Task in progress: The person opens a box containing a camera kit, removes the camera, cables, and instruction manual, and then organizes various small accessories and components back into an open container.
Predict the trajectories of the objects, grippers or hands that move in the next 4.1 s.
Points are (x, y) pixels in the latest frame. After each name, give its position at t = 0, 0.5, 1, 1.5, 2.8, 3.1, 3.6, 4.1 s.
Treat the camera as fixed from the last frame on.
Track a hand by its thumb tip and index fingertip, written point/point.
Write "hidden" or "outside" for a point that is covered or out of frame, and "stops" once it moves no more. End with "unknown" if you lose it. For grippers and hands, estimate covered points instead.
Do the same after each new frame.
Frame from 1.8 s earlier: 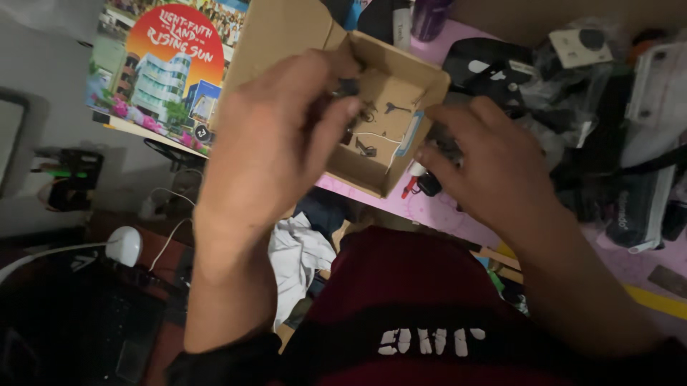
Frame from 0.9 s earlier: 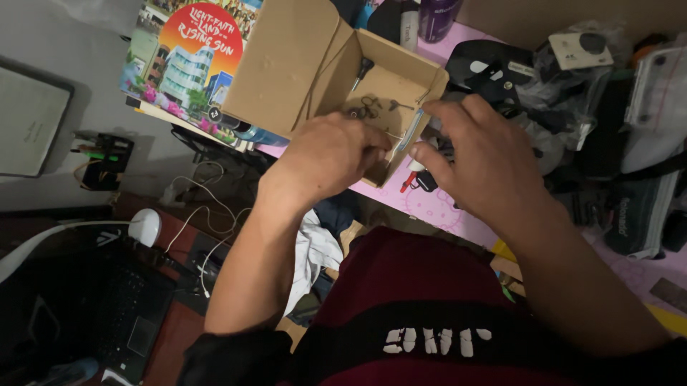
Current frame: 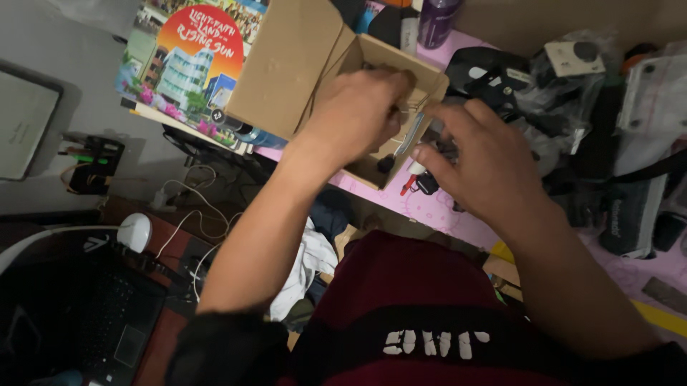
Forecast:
small black screw piece: (404, 124) (409, 136) (386, 118) hidden hidden hidden hidden hidden
black camera frame mount: hidden hidden hidden hidden (550, 92) (528, 67) (412, 72) (381, 85)
empty clear plastic bag: (555, 113) (555, 113) (555, 113) (555, 113) (583, 105) hidden hidden hidden
left hand: (395, 116)/(400, 94) (399, 146)/(405, 124) (334, 140)/(330, 128) (371, 182)/(361, 163) (564, 74)/(566, 52) (527, 66)/(530, 36) (401, 90)/(421, 34) (351, 70)/(353, 67)
right hand: (417, 152)/(429, 111) (433, 135)/(427, 137) (398, 117)/(407, 111) (350, 102)/(340, 83) (632, 166)/(637, 144) (555, 113)/(536, 87) (433, 70)/(408, 67) (460, 59)/(468, 27)

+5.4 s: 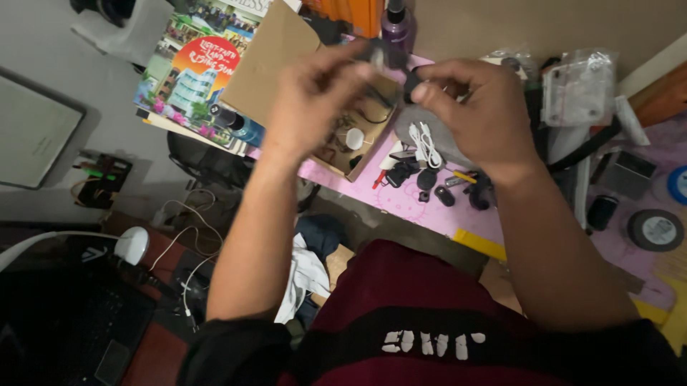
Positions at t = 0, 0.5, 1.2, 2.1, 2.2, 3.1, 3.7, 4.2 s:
coiled white USB cable: (429, 146) (429, 146) (447, 161) (470, 125) (470, 133) (466, 142) (343, 94) (367, 95)
short white USB cable: (419, 143) (419, 143) hidden (451, 130) (454, 137) (428, 133) (277, 148) (322, 130)
left hand: (365, 76)/(362, 50) (361, 106)/(340, 98) (438, 139)/(459, 133) (457, 147)/(459, 142) (455, 156)/(455, 153) (439, 142)/(445, 124) (286, 156)/(285, 144) (328, 145)/(332, 126)
right hand: (422, 91)/(425, 78) (426, 103)/(427, 82) (506, 140)/(510, 121) (499, 142)/(492, 112) (497, 143)/(490, 116) (489, 151)/(487, 128) (347, 98)/(357, 92) (354, 135)/(349, 109)

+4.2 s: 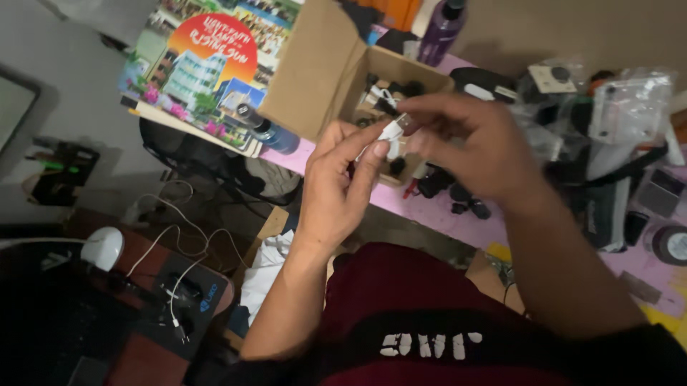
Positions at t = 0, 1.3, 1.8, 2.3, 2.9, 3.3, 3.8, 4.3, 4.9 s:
short white USB cable: (389, 134) (451, 83) (507, 81) stops
empty clear plastic bag: (547, 129) hidden (561, 122) (533, 64) (544, 61) hidden hidden hidden hidden
white action camera in plastic bag: (553, 79) (553, 79) (553, 79) (553, 79) (553, 79) (551, 63) (573, 70) (603, 112) (588, 112)
left hand: (384, 149)/(386, 126) (411, 80)/(423, 71) (532, 147)/(560, 106) (537, 78)/(543, 68) (552, 70)/(552, 54) (541, 88)/(539, 40) (551, 103)/(575, 47) (580, 93)/(589, 75) (563, 95)/(546, 115)
right hand: (412, 137)/(404, 107) (547, 114)/(547, 101) (596, 140)/(605, 121) (622, 137)/(629, 120) (559, 137)/(566, 116) (554, 138)/(558, 127) (590, 130)/(643, 74) (596, 149)/(635, 96) (661, 121)/(638, 108)

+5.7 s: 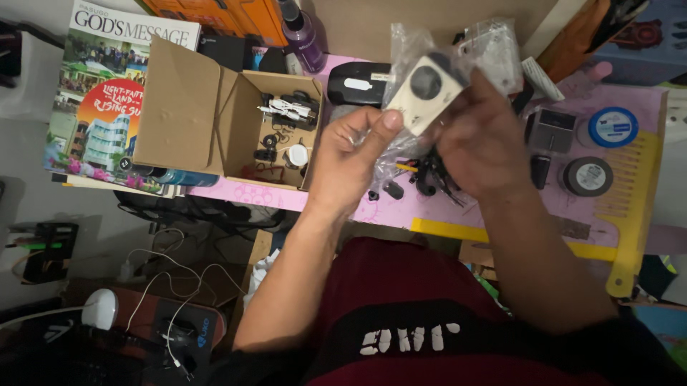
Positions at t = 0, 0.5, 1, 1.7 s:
white action camera in plastic bag: (425, 93) (416, 98) (429, 106) (411, 159)
left hand: (395, 118)/(402, 138) (405, 143)/(402, 138) (392, 161)/(369, 113) (405, 87)/(406, 90)
right hand: (461, 121)/(440, 71) (442, 114)/(427, 105) (453, 106)/(448, 81) (441, 156)/(422, 118)

